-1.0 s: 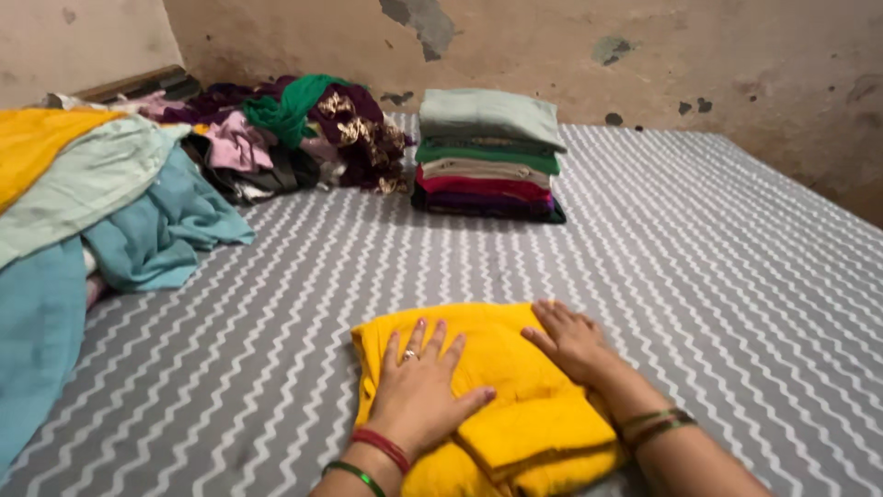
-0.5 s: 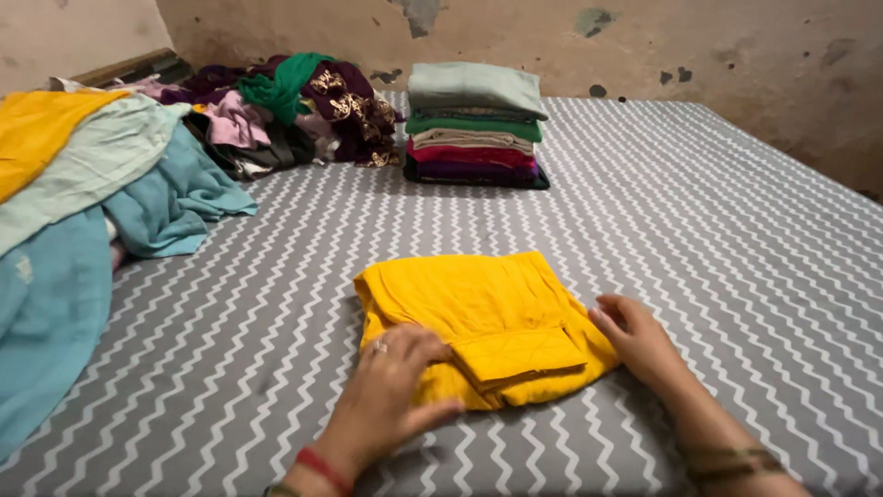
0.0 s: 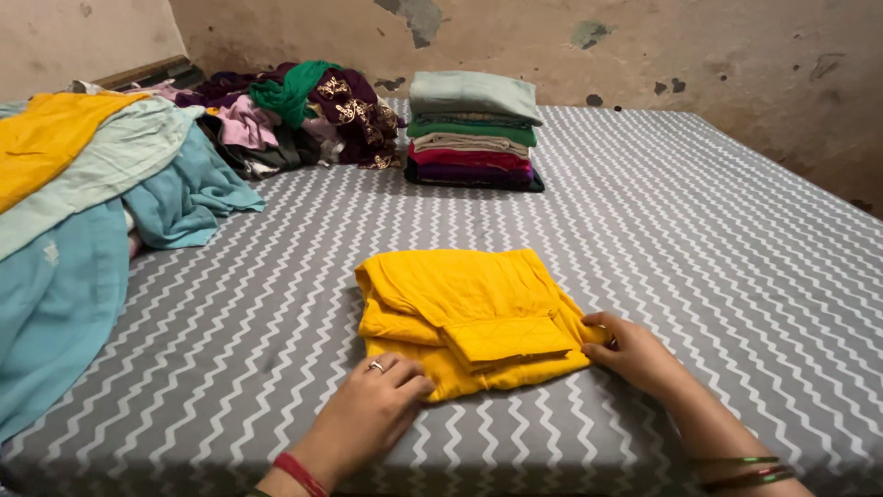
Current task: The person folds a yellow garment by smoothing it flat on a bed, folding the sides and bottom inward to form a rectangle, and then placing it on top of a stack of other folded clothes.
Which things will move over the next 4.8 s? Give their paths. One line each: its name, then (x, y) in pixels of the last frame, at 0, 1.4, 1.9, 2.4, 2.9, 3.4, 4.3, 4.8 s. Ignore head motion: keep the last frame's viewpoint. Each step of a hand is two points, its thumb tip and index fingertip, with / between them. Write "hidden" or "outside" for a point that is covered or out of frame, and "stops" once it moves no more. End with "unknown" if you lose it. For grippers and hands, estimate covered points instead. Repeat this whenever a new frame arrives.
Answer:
folded yellow garment: (472, 323) (470, 333) (468, 326) (469, 306) (417, 287) (419, 324) (456, 330) (456, 330)
left hand: (415, 408)/(425, 391) (358, 345)/(367, 351) (363, 313)/(404, 325) (424, 333)/(479, 343) (370, 254)/(422, 230) (287, 306)/(324, 294) (457, 293)/(457, 258) (434, 320)/(409, 289)
right hand: (586, 349)/(586, 317) (450, 326)/(464, 293) (381, 372)/(414, 314) (461, 289)/(445, 268) (508, 279)/(470, 265) (528, 288)/(528, 309) (519, 268)/(523, 239) (489, 315)/(491, 288)

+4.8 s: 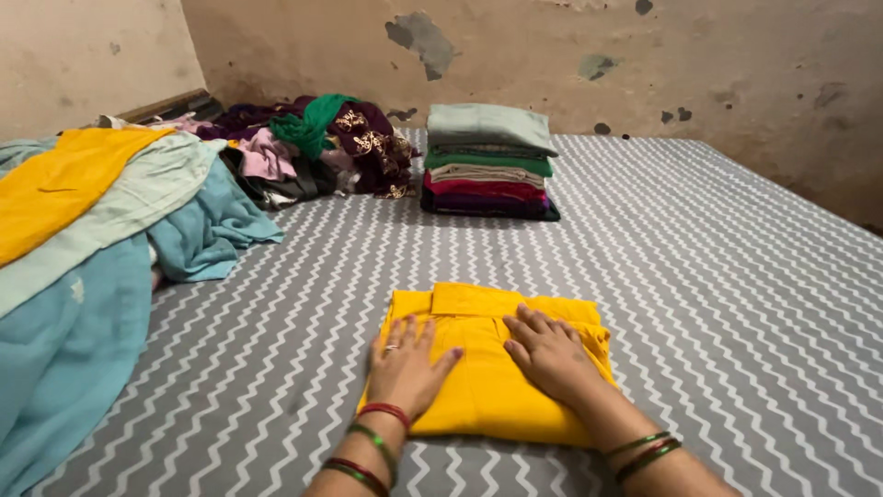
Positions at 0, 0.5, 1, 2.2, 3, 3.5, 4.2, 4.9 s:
folded yellow garment: (486, 363) (486, 363) (484, 363) (486, 366) (484, 365) (495, 314) (511, 141) (490, 109)
left hand: (457, 354)/(429, 320) (389, 339)/(389, 324) (388, 347)/(366, 318) (393, 345)/(376, 350) (408, 374)/(418, 325) (423, 317)/(430, 271) (454, 175)/(458, 148) (449, 119)/(452, 107)
right hand: (512, 347)/(511, 319) (500, 329)/(506, 300) (403, 289)/(401, 289) (597, 320)/(583, 358) (568, 355)/(563, 315) (570, 298)/(554, 273) (571, 149)/(558, 138) (536, 122)/(530, 112)

